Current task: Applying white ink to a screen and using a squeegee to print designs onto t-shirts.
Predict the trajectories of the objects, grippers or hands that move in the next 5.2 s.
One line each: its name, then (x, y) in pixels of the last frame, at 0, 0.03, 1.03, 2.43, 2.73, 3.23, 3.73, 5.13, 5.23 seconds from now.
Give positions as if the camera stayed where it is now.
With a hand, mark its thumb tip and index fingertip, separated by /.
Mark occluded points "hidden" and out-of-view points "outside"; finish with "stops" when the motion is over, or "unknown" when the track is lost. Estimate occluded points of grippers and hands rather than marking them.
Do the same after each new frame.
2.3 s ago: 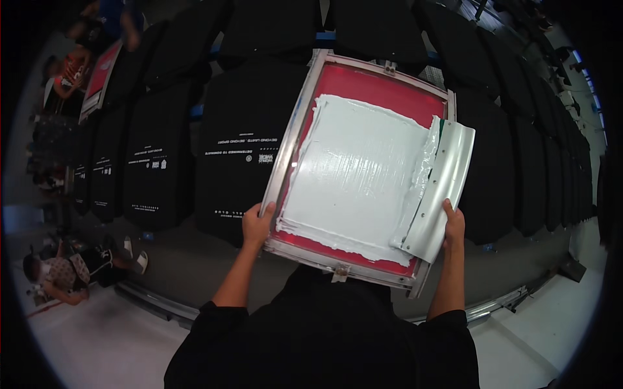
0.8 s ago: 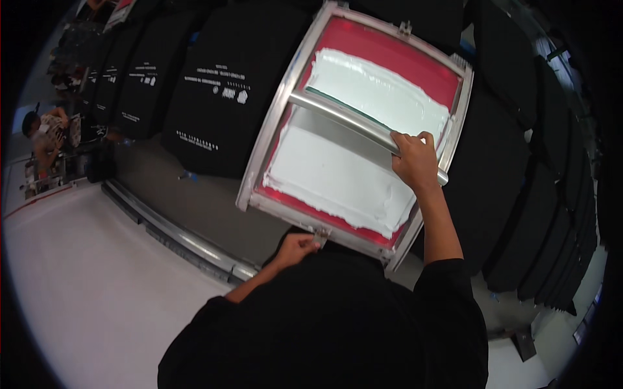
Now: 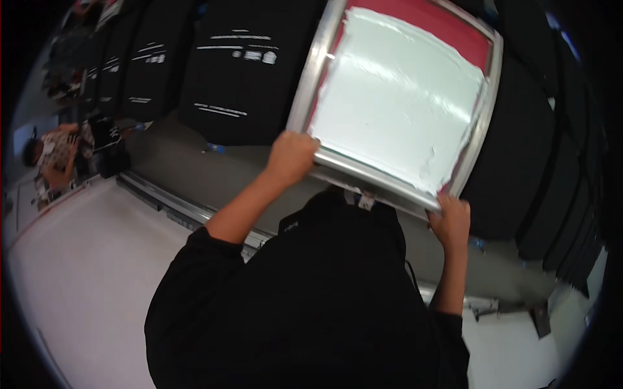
aluminum screen printing frame with red mesh: (397, 92) (397, 92) (397, 92) (397, 92) (397, 92) (397, 92) (397, 92) (407, 105) (410, 105)
metal squeegee with green blade: (375, 182) (373, 181) (390, 140) (400, 122) (383, 168) (432, 47) (424, 40) (474, 136) (477, 139)
left hand: (312, 155)/(312, 149) (312, 152)/(311, 155) (324, 123)/(325, 123) (323, 98)/(329, 88) (319, 147)/(323, 143) (373, 29)/(371, 14) (386, 117)/(381, 116) (303, 128)/(290, 126) (304, 128)/(294, 140)
right hand: (429, 210)/(432, 195) (434, 213)/(438, 198) (442, 175)/(448, 171) (460, 162)/(466, 153) (435, 197)/(440, 191) (484, 89)/(487, 81) (471, 68)/(474, 58) (477, 148)/(474, 149) (483, 146)/(473, 147)

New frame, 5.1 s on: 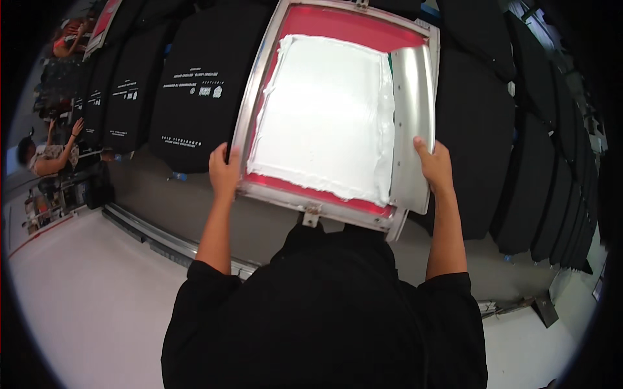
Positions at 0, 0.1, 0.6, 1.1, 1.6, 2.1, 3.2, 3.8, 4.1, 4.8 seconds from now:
aluminum screen printing frame with red mesh: (336, 112) (342, 112) (369, 120) (364, 126) (358, 130) (355, 133) (362, 139) stops
metal squeegee with green blade: (413, 128) (420, 132) (433, 154) (432, 153) (397, 117) (357, 112) (339, 217) (380, 89) (349, 196) (373, 118)
left hand: (235, 147)/(227, 147) (239, 148)/(236, 161) (267, 151)/(259, 158) (277, 162)/(270, 167) (313, 233)/(309, 228) (332, 241)/(331, 242) (280, 205)/(282, 202) (328, 80)/(324, 71) (287, 176)/(290, 173) (317, 108)/(312, 98)
right hand: (416, 139)/(417, 143) (426, 137)/(418, 142) (440, 164)/(431, 165) (435, 161)/(430, 164) (410, 142)/(414, 141) (389, 131)/(382, 118) (397, 241)/(399, 233) (432, 117)/(437, 113) (411, 215)/(413, 207) (431, 146)/(437, 141)

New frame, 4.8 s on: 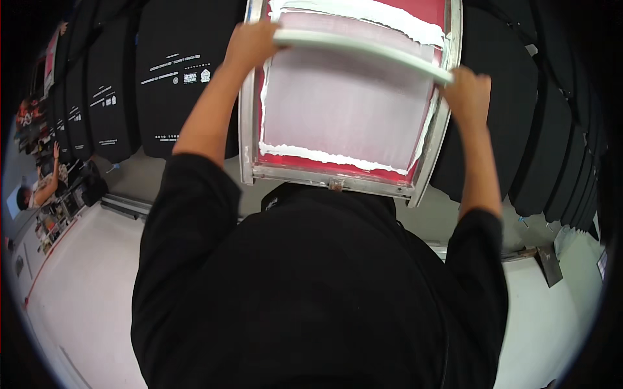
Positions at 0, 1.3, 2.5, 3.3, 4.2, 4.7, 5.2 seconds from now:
aluminum screen printing frame with red mesh: (352, 78) (352, 78) (355, 70) (371, 77) (400, 73) (396, 77) (403, 82)
metal squeegee with green blade: (364, 51) (367, 1) (355, 124) (454, 122) (477, 102) (421, 36) (415, 129)
left hand: (286, 46)/(277, 34) (309, 14)/outside (331, 184)/(319, 183) (265, 128)/(263, 136) (339, 129)/(321, 124) (396, 180)/(393, 180) (398, 181)/(389, 176)
right hand: (443, 85)/(451, 79) (445, 33)/(453, 23) (394, 164)/(398, 148) (459, 136)/(449, 135) (481, 112)/(473, 113) (450, 53)/(448, 44) (449, 145)/(443, 132)

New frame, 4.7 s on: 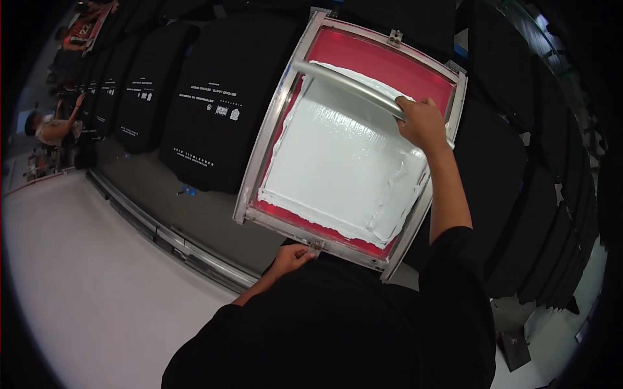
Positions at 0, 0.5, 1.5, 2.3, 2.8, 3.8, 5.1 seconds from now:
metal squeegee with green blade: (368, 95) (329, 205) (327, 225) (323, 238) (380, 121) (402, 93) (331, 218)
left hand: (313, 254)/(312, 254) (313, 256)/(305, 248) (269, 203)/(274, 198) (266, 218)/(270, 213) (321, 99)/(317, 89) (337, 76)/(334, 60) (324, 257)/(312, 254)
right hand: (402, 118)/(401, 107) (370, 231)/(364, 213) (383, 255)/(387, 249) (381, 263)/(382, 260) (436, 161)/(444, 156) (451, 138)/(460, 132) (366, 248)/(366, 234)

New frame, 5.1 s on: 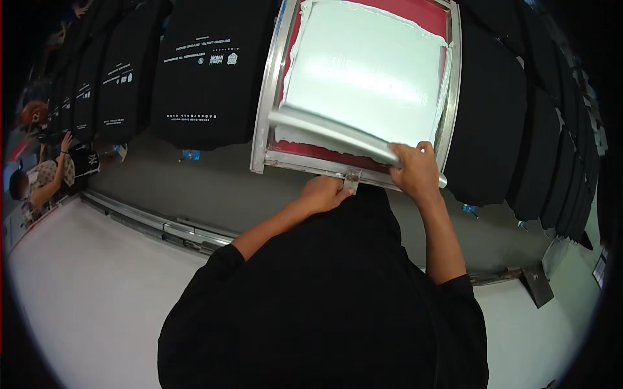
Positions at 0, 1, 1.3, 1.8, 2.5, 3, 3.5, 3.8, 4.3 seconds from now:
aluminum screen printing frame with red mesh: (364, 78) (385, 95) (379, 96) (375, 92) (373, 99) (378, 101) stops
metal squeegee with green blade: (352, 138) (457, 122) (454, 121) (450, 110) (383, 71) (369, 166) (369, 174) (369, 177) (398, 56)
left hand: (351, 191)/(336, 192) (296, 118)/(285, 124) (299, 124)/(289, 128) (297, 139)/(280, 133) (358, 200)/(354, 199) (357, 194)/(345, 185) (312, 161)/(314, 161) (316, 166)/(319, 161) (347, 47)/(340, 37)
right hand: (399, 165)/(395, 148) (462, 132)/(453, 135) (459, 131)/(451, 133) (452, 126)/(448, 127) (416, 94)/(410, 81) (405, 180)/(395, 166) (424, 193)/(425, 184) (420, 196)/(421, 189) (444, 80)/(450, 74)

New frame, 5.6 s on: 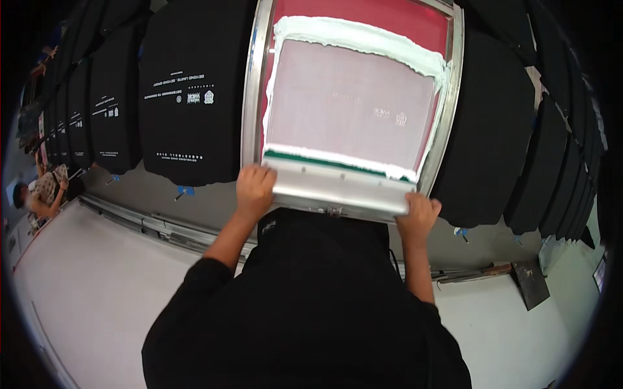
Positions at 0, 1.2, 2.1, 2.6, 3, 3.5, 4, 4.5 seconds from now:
aluminum screen printing frame with red mesh: (352, 97) (350, 93) (355, 117) (383, 123) (409, 124) (393, 117) (388, 113) (386, 114)
metal squeegee with green blade: (339, 186) (359, 30) (383, 120) (454, 141) (474, 162) (465, 145) (423, 92) (394, 117)
left hand: (269, 178)/(272, 173) (334, 226)/(326, 228) (296, 186)/(283, 181) (266, 191)/(261, 196) (301, 160)/(291, 163) (299, 166)/(294, 165) (357, 222)/(353, 215) (363, 225)/(361, 218)
right hand: (408, 203)/(408, 198) (400, 43)/(401, 32) (405, 173)/(415, 164) (463, 154)/(452, 152) (479, 174)/(471, 171) (470, 159)/(463, 155) (438, 117)/(443, 111) (432, 139)/(426, 125)

